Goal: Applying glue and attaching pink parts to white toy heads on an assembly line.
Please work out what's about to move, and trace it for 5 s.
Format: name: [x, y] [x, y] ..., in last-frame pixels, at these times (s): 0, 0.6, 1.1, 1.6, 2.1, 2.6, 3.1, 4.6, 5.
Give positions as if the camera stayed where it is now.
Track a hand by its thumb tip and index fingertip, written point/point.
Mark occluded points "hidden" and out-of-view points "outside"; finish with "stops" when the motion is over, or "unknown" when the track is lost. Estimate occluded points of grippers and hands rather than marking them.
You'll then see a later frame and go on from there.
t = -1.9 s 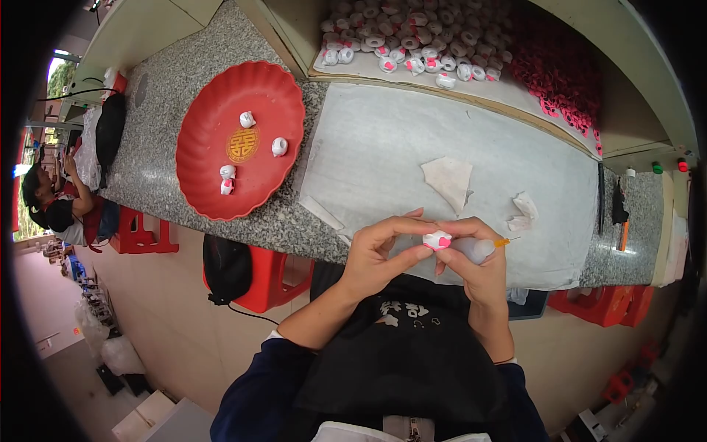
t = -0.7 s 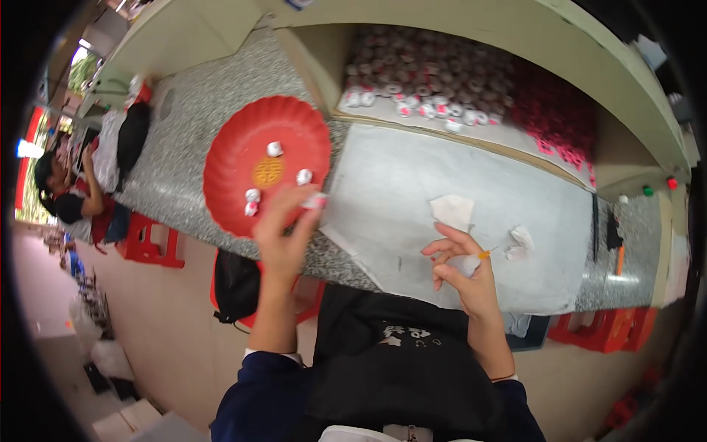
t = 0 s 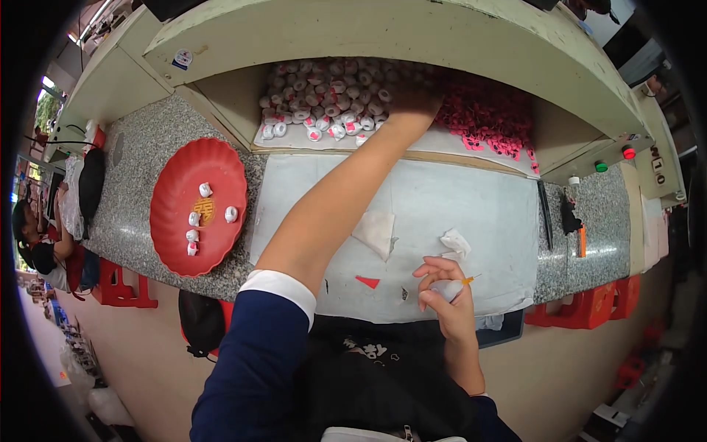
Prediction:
translucent glue bottle with orange nozzle: [447, 290] [434, 270] [415, 310] [402, 317] [402, 319] [402, 318] [405, 316] [421, 264] [424, 280]
white toy head with pink bow: hidden [351, 250] [343, 264] [348, 266] [344, 266] [350, 270] [351, 269] [338, 258] [342, 264]
left hand: [429, 92]/[437, 82] [350, 259]/[356, 235] [341, 278]/[338, 246] [345, 280]/[343, 248] [342, 280]/[341, 249] [350, 286]/[348, 253] [353, 283]/[352, 258] [338, 274]/[334, 244] [341, 278]/[337, 248]
right hand: [423, 293]/[428, 260] [433, 285]/[440, 250] [396, 322]/[432, 304] [377, 332]/[414, 312] [379, 335]/[415, 313] [378, 333]/[414, 314] [379, 332]/[414, 313] [385, 267]/[394, 260] [385, 280]/[392, 274]

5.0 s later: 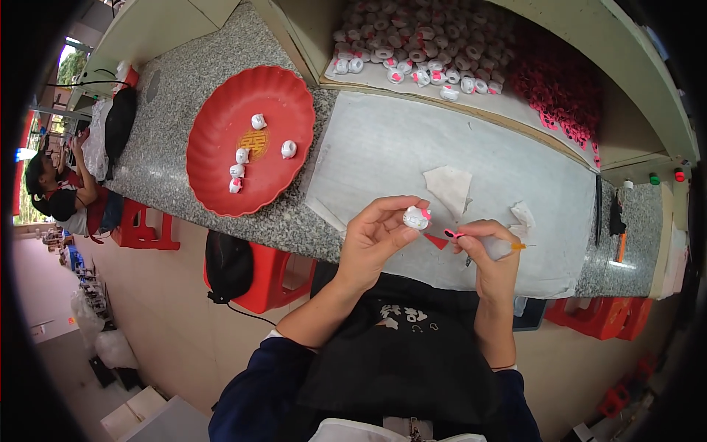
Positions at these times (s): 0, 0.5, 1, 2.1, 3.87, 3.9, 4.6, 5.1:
translucent glue bottle with orange nozzle: [497, 249] [481, 247] [474, 253] [475, 256] [442, 273] [440, 275] [470, 240] [473, 252]
white toy head with pink bow: [416, 218] [430, 235] [429, 237] [435, 249] hidden hidden [417, 228] [423, 237]
large white tissue piece: [449, 188] [449, 188] [449, 188] [449, 188] [412, 218] [411, 219] [474, 193] [474, 193]
tiny pink toy sunglasses: [453, 234] [433, 243] [433, 245] [438, 257] hidden hidden [418, 235] [420, 246]
left hand: [414, 233]/[413, 199] [423, 247]/[430, 225] [422, 250]/[428, 226] [423, 262]/[430, 238] [406, 235]/[406, 207] [405, 236]/[406, 207] [407, 239]/[411, 216] [425, 253]/[427, 226]
right hand: [457, 242]/[465, 236] [443, 247]/[453, 241] [438, 256]/[454, 226] [439, 258]/[439, 232] [427, 236]/[432, 228] [426, 236]/[430, 228] [427, 237]/[426, 215] [432, 249]/[433, 221]

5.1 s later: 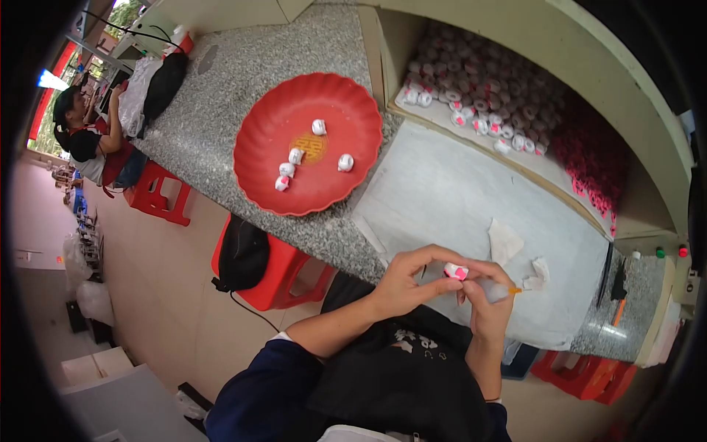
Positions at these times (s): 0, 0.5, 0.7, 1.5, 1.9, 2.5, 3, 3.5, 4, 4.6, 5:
translucent glue bottle with orange nozzle: [495, 292] [519, 285] [513, 286] [541, 289] [505, 323] [495, 324] [497, 326] [492, 325] [496, 324] stops
white toy head with pink bow: [455, 272] [324, 132] stops
white toy head with pink bow: hidden hidden hidden [461, 241] [449, 258] stops
tiny pink toy sunglasses: [455, 280] [330, 134] stops
left hand: [453, 286]/[459, 262] [447, 148]/[458, 121] [522, 150]/[530, 142] [453, 249]/[462, 226] [446, 273]/[449, 239] [446, 275]/[450, 242] [448, 277]/[452, 243] [449, 281]/[454, 251] [449, 279]/[457, 249] [449, 275]/[453, 242] [446, 276]/[450, 244]
right hand: [460, 284]/[465, 259] [498, 281]/[520, 257] [500, 295]/[519, 268] [533, 299]/[551, 282] [477, 330]/[521, 318] [465, 332]/[510, 321] [468, 334]/[511, 323] [463, 333]/[507, 322] [469, 331]/[508, 321] stops

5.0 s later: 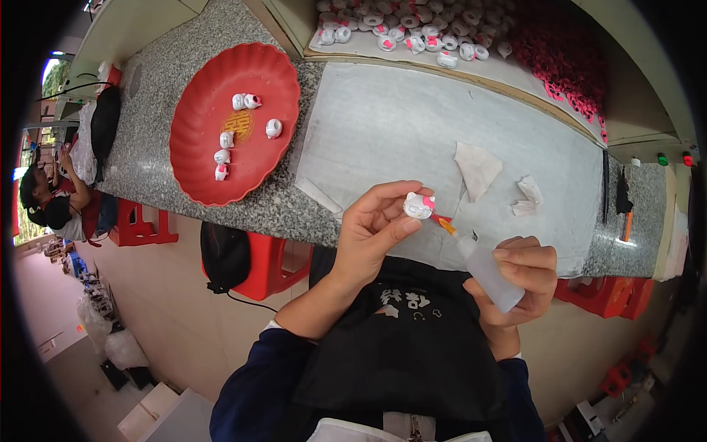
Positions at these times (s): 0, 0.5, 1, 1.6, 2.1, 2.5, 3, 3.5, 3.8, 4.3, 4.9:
translucent glue bottle with orange nozzle: [492, 275] [543, 215] [538, 70] [563, 106] [494, 230] [490, 225] [477, 232] [480, 237] stops
white toy head with pink bow: [419, 206] [411, 189] [397, 178] [414, 185] [440, 213] [441, 219] [441, 227] [443, 238] [446, 228] [447, 230] [433, 244]
tiny pink toy sunglasses: hidden hidden hidden [529, 91] [443, 233] [442, 227] [442, 236] [443, 247] [447, 236] [447, 238] hidden
left hand: [418, 223]/[415, 184] [403, 208]/[400, 168] [391, 197]/[386, 160] [414, 204]/[411, 165] [430, 227]/[438, 200] [434, 234]/[441, 203] [431, 240]/[439, 216] [428, 247]/[439, 221] [432, 241]/[443, 215] [433, 243]/[442, 218] [434, 256]/[437, 234]
right hand: [456, 286]/[505, 269] [525, 229]/[558, 211] [536, 78]/[546, 75] [535, 105]/[540, 104] [453, 235]/[460, 227] [451, 229]/[462, 217] [442, 241]/[448, 210] [445, 250]/[452, 222] [446, 241]/[453, 217] [446, 242]/[452, 218] [446, 250]/[450, 227]

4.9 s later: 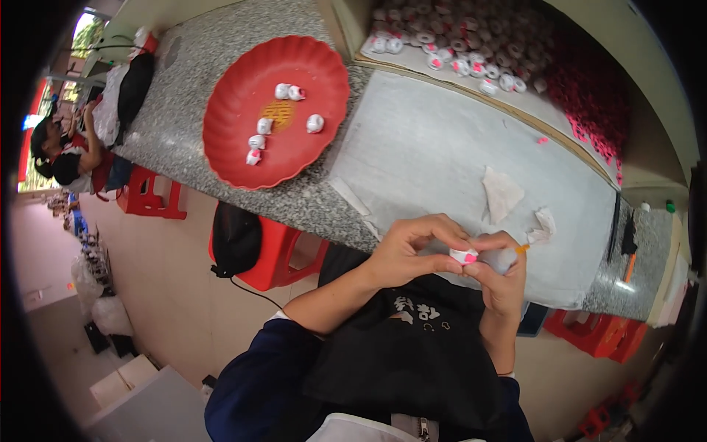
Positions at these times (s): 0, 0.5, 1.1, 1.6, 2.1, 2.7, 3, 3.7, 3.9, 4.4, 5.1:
translucent glue bottle with orange nozzle: [500, 259] [478, 238] [527, 266] [553, 266] [515, 306] [507, 307] [511, 305] [506, 305] [503, 306] [562, 213] [547, 146]
white toy head with pink bow: [463, 255] [301, 163] [239, 118] stops
white toy head with pink bow: [488, 86] [488, 86] [491, 98] [457, 212] [459, 228] [458, 228] [459, 229] [460, 233] [461, 232] [418, 190] [436, 198]
left hand: [454, 269]/[461, 249] [328, 175]/[320, 151] [488, 109]/[498, 100] [449, 224]/[449, 205] [452, 244]/[457, 207] [452, 244]/[456, 207] [452, 245]/[458, 209] [454, 252]/[465, 220] [454, 251]/[468, 221] [415, 212]/[412, 169] [433, 217]/[435, 177]
right hand: [466, 266]/[472, 245] [446, 243]/[455, 195] [519, 280]/[537, 238] [554, 276]/[566, 256] [489, 329]/[535, 306] [477, 326]/[525, 309] [481, 316]/[528, 308] [468, 318]/[525, 308] [476, 322]/[522, 308] [553, 213]/[568, 198] [548, 155]/[548, 140]

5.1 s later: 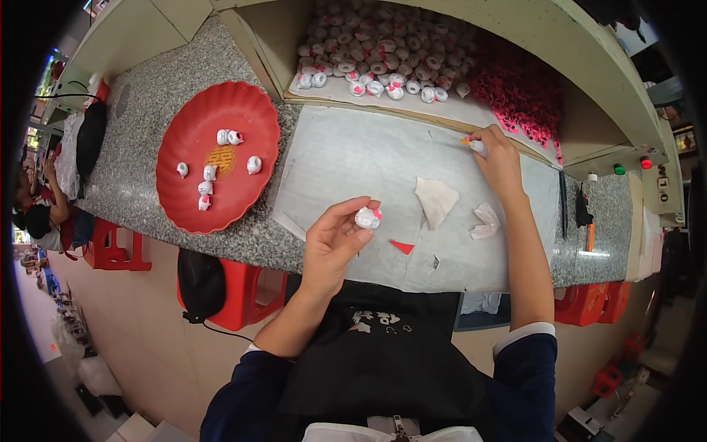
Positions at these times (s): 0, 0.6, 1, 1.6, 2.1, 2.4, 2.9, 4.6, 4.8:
translucent glue bottle with orange nozzle: [477, 146] [477, 168] [463, 244] [442, 244] [428, 254] [434, 253] [436, 256] [482, 255] [481, 248]
white toy head with pink bow: [368, 218] [371, 217] [381, 222] [391, 238] [391, 245] [395, 253] [398, 250] [193, 167] [193, 167]
white toy head with pink bow: [463, 90] [463, 90] [463, 90] [463, 90] [463, 90] [463, 90] [463, 90] hidden [458, 140]
tiny pink toy sunglasses: [470, 151] [469, 159] [412, 243] [392, 244] [393, 254] [397, 260] [399, 258] hidden hidden
left hand: [369, 235]/[364, 198] [372, 235]/[370, 198] [382, 240]/[378, 209] [388, 254]/[390, 229] [382, 261]/[388, 235] [383, 266]/[392, 244] [390, 263]/[396, 241] [452, 106]/[461, 102] [453, 141]/[458, 127]
right hand: [479, 154]/[477, 140] [479, 171]/[475, 156] [426, 242]/[431, 238] [404, 246]/[413, 241] [391, 264]/[397, 230] [400, 264]/[403, 243] [402, 260]/[403, 236] [461, 263]/[472, 230] [474, 260]/[480, 233]

